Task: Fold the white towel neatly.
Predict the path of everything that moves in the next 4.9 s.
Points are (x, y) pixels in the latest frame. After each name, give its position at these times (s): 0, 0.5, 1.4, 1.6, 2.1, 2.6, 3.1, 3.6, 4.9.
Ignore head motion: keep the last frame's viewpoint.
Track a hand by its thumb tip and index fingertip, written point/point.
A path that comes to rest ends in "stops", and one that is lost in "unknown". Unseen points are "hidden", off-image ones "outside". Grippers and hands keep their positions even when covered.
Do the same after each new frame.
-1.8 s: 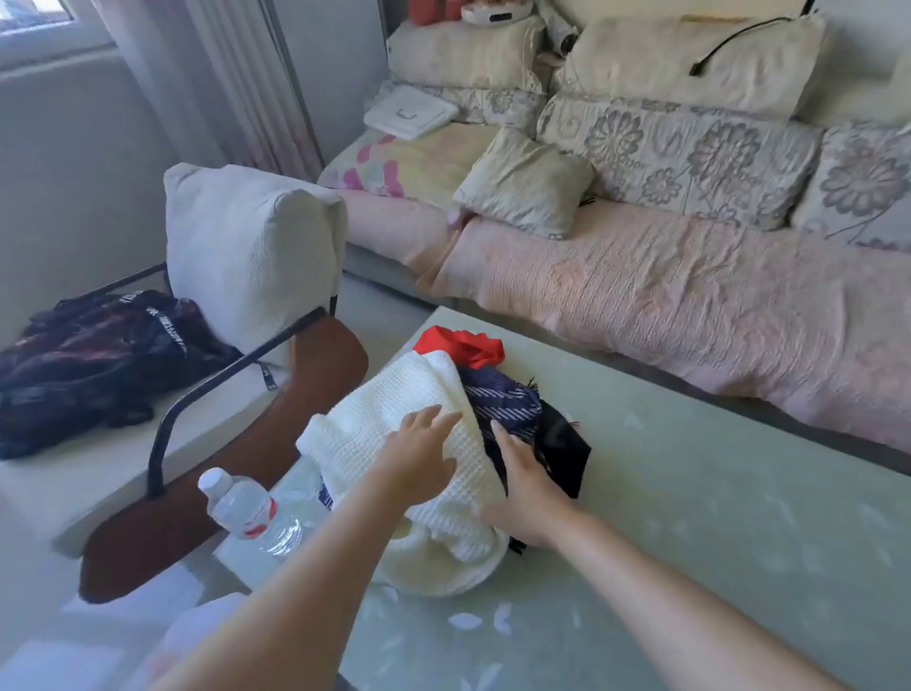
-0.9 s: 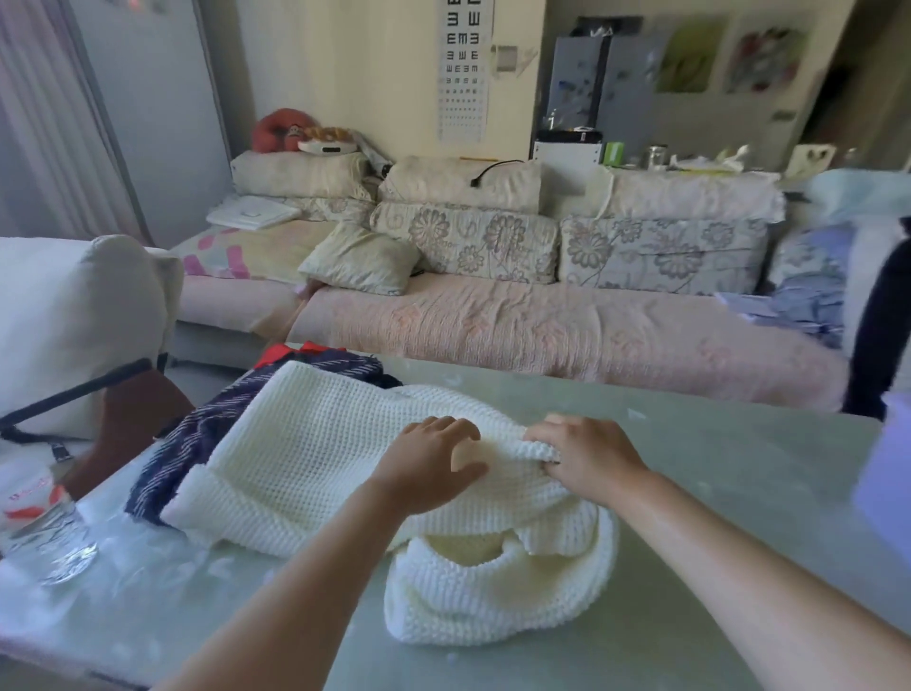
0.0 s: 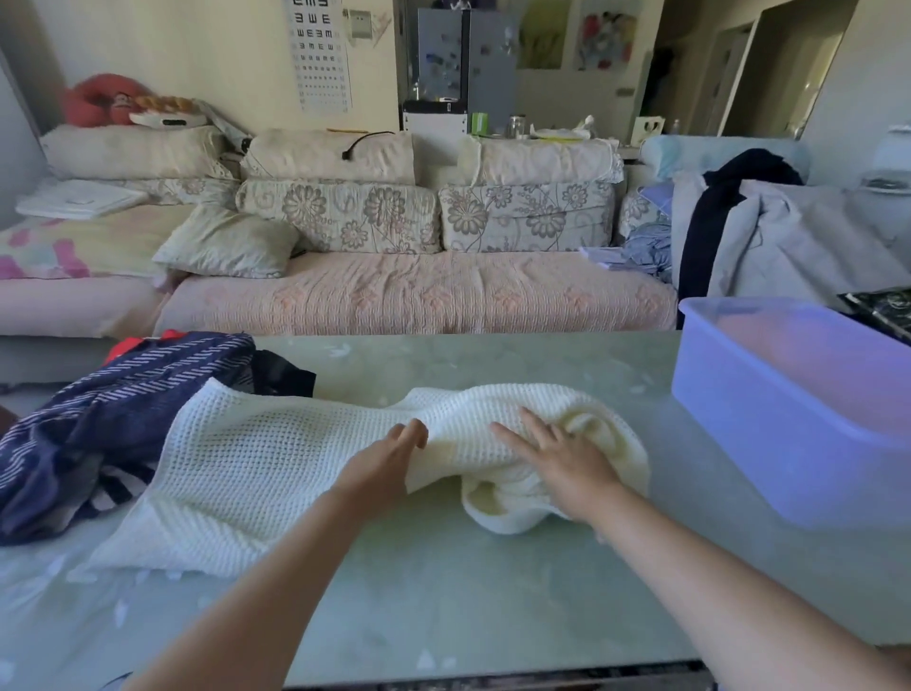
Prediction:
white knitted towel: (384, 463) (410, 451) (391, 452) (392, 450) (388, 446) (383, 478) (407, 501) (406, 495) (399, 497)
left hand: (389, 476)/(421, 446) (382, 444)/(400, 410) (400, 432)/(416, 431) (373, 454)/(396, 420) (348, 367)/(349, 373) (341, 471)/(323, 492) (372, 456)/(387, 426) (297, 421)/(308, 404) (491, 438)/(483, 394)
right hand: (555, 473)/(497, 414) (474, 474)/(471, 432) (477, 439)/(474, 410) (480, 457)/(452, 454) (521, 437)/(509, 450) (501, 431)/(507, 435) (477, 430)/(444, 406) (461, 417)/(448, 390) (529, 443)/(547, 406)

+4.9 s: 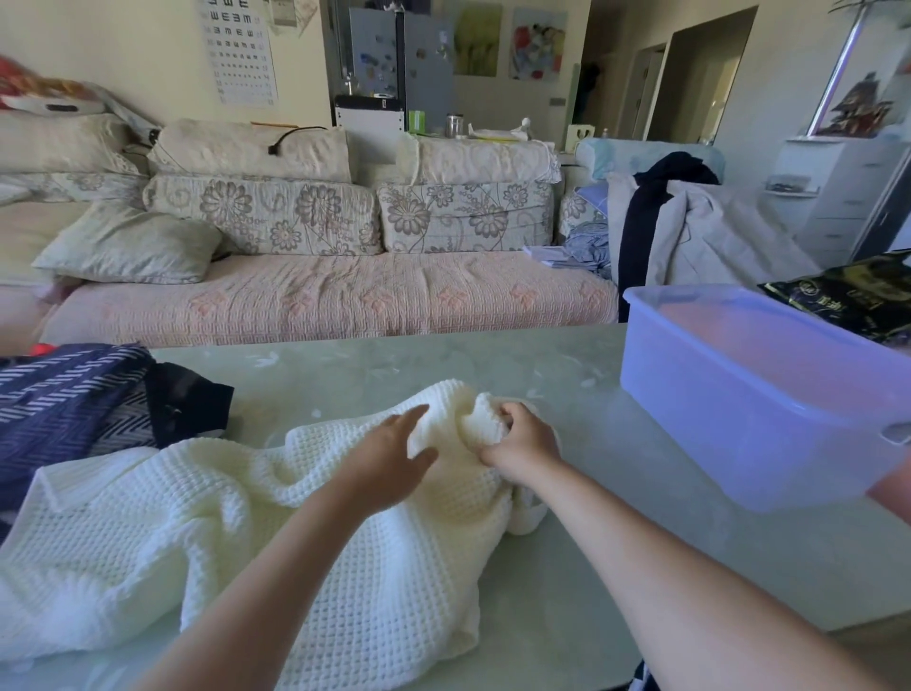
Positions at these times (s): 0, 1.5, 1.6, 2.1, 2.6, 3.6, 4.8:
white knitted towel: (327, 527) (291, 553) (307, 546) (416, 528) (423, 524) (457, 478) (432, 515)
left hand: (436, 446)/(426, 397) (322, 449)/(368, 423) (331, 436)/(378, 403) (484, 409)/(511, 383) (518, 444)/(533, 370) (528, 329)/(528, 287) (460, 512)/(435, 438)
right hand: (479, 449)/(497, 406) (413, 465)/(386, 421) (444, 428)/(408, 404) (587, 397)/(577, 351) (550, 410)/(538, 403) (620, 338)/(598, 294) (621, 440)/(613, 428)

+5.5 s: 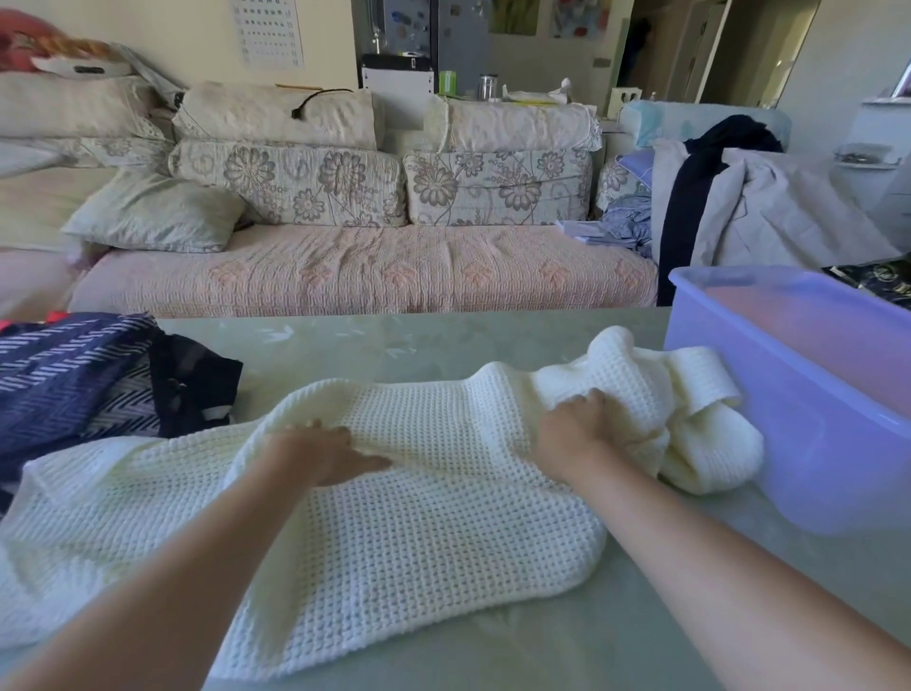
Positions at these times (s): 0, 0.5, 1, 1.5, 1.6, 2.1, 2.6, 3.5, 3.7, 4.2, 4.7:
white knitted towel: (413, 499) (407, 479) (399, 472) (398, 458) (397, 462) (408, 492) (384, 488) (329, 496) (296, 501) (319, 502) (470, 484)
left hand: (397, 458)/(345, 429) (388, 433)/(365, 392) (434, 425)/(433, 404) (464, 514)/(468, 511) (455, 521)/(461, 508) (456, 524)/(460, 489) (400, 481)/(409, 445) (56, 559)/(77, 488) outside/(12, 447) (52, 414)/(76, 417) (417, 467)/(424, 395)
right hand: (535, 439)/(553, 431) (490, 409)/(504, 382) (486, 414)/(474, 401) (566, 513)/(536, 473) (553, 529)/(524, 486) (560, 500)/(594, 517) (448, 487)/(459, 464) (133, 456)/(123, 453) (112, 399)/(110, 392) (233, 359)/(212, 362) (446, 365)/(475, 354)

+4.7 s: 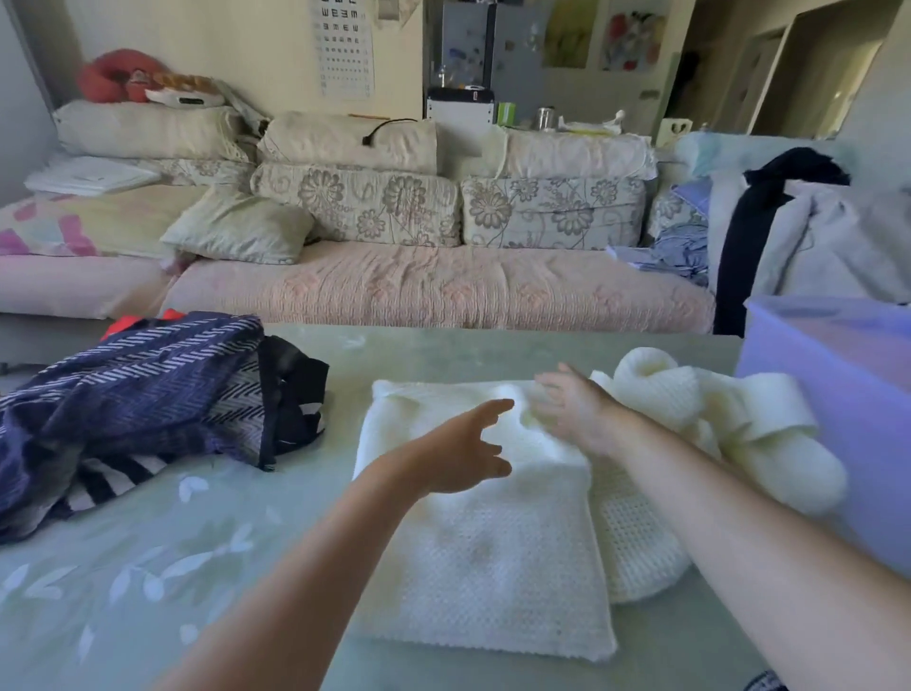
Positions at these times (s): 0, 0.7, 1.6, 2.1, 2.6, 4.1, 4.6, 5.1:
white knitted towel: (548, 492) (560, 495) (571, 484) (579, 496) (577, 478) (449, 521) (461, 508) (513, 508)
left hand: (509, 467)/(514, 402) (499, 609)/(488, 540) (495, 591)/(514, 513) (449, 556)/(492, 527) (407, 566)/(448, 566) (344, 442)/(355, 425) (335, 428)/(337, 436) (371, 429)/(372, 416)
right hand: (531, 376)/(552, 368) (565, 537)/(584, 504) (576, 498)/(564, 484) (620, 479)/(621, 491) (645, 553)/(605, 534) (360, 368)/(363, 379) (378, 370)/(373, 353) (467, 403)/(466, 397)

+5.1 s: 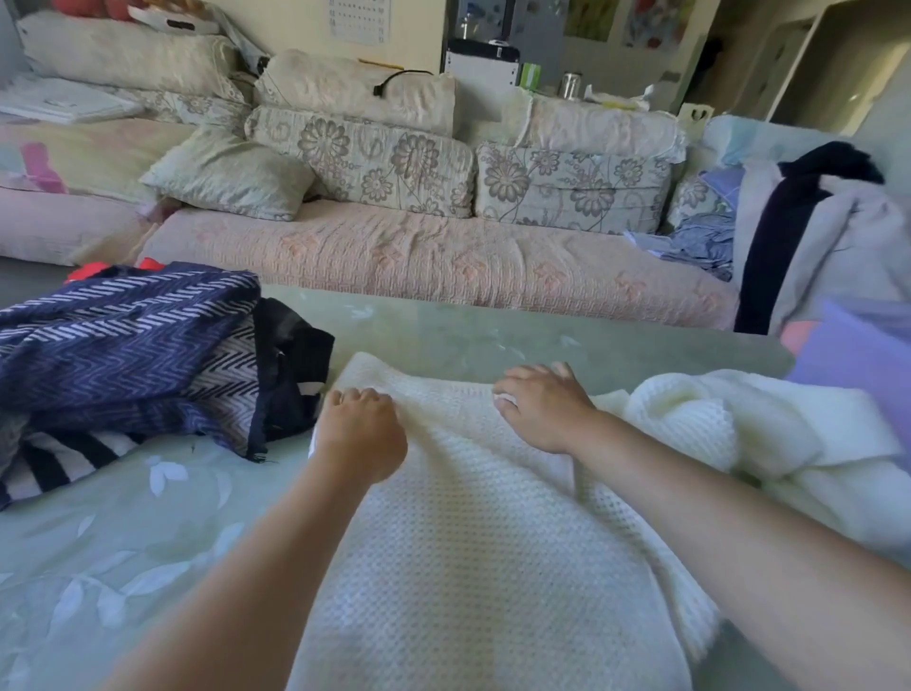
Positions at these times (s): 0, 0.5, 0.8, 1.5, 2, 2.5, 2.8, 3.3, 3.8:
white knitted towel: (548, 520) (532, 515) (544, 503) (583, 505) (579, 523) (597, 518) (584, 518) (565, 517) (541, 523)
left hand: (386, 418)/(385, 402) (688, 475)/(694, 473) (742, 543)/(738, 489) (717, 443)/(720, 440) (773, 557)/(749, 537) (671, 461)/(688, 457) (534, 416)/(551, 411) (463, 404)/(462, 384) (433, 433)/(416, 394)
right hand: (498, 394)/(494, 386) (776, 440)/(759, 451) (787, 504)/(754, 441) (819, 439)/(794, 444) (798, 526)/(747, 479) (766, 458)/(743, 438) (602, 423)/(593, 428) (593, 375)/(587, 352) (507, 419)/(502, 389)

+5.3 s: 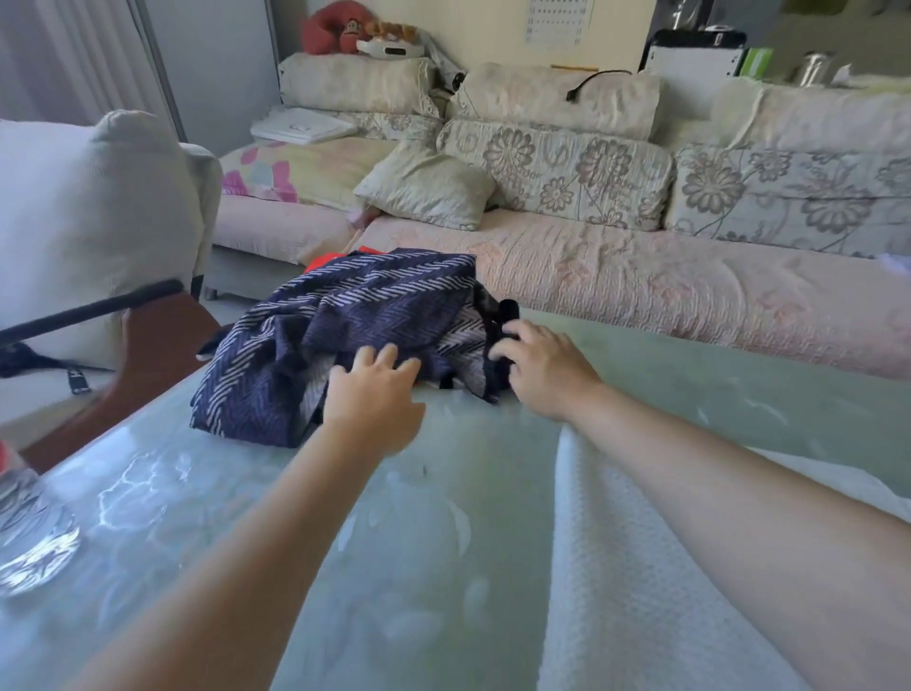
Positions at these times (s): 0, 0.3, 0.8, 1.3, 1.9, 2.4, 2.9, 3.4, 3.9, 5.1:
white knitted towel: (697, 584) (760, 610) (746, 632) (609, 567) (728, 645) (861, 687) outside outside outside outside
left hand: (423, 395)/(417, 350) (576, 539)/(560, 496) (487, 523)/(538, 476) (372, 463)/(395, 424) (727, 537)/(742, 528) outside outside outside outside outside
right hand: (512, 367)/(491, 351) (606, 437)/(546, 424) (570, 394)/(548, 389) (410, 420)/(409, 346) (773, 545)/(751, 529) outside outside outside outside outside

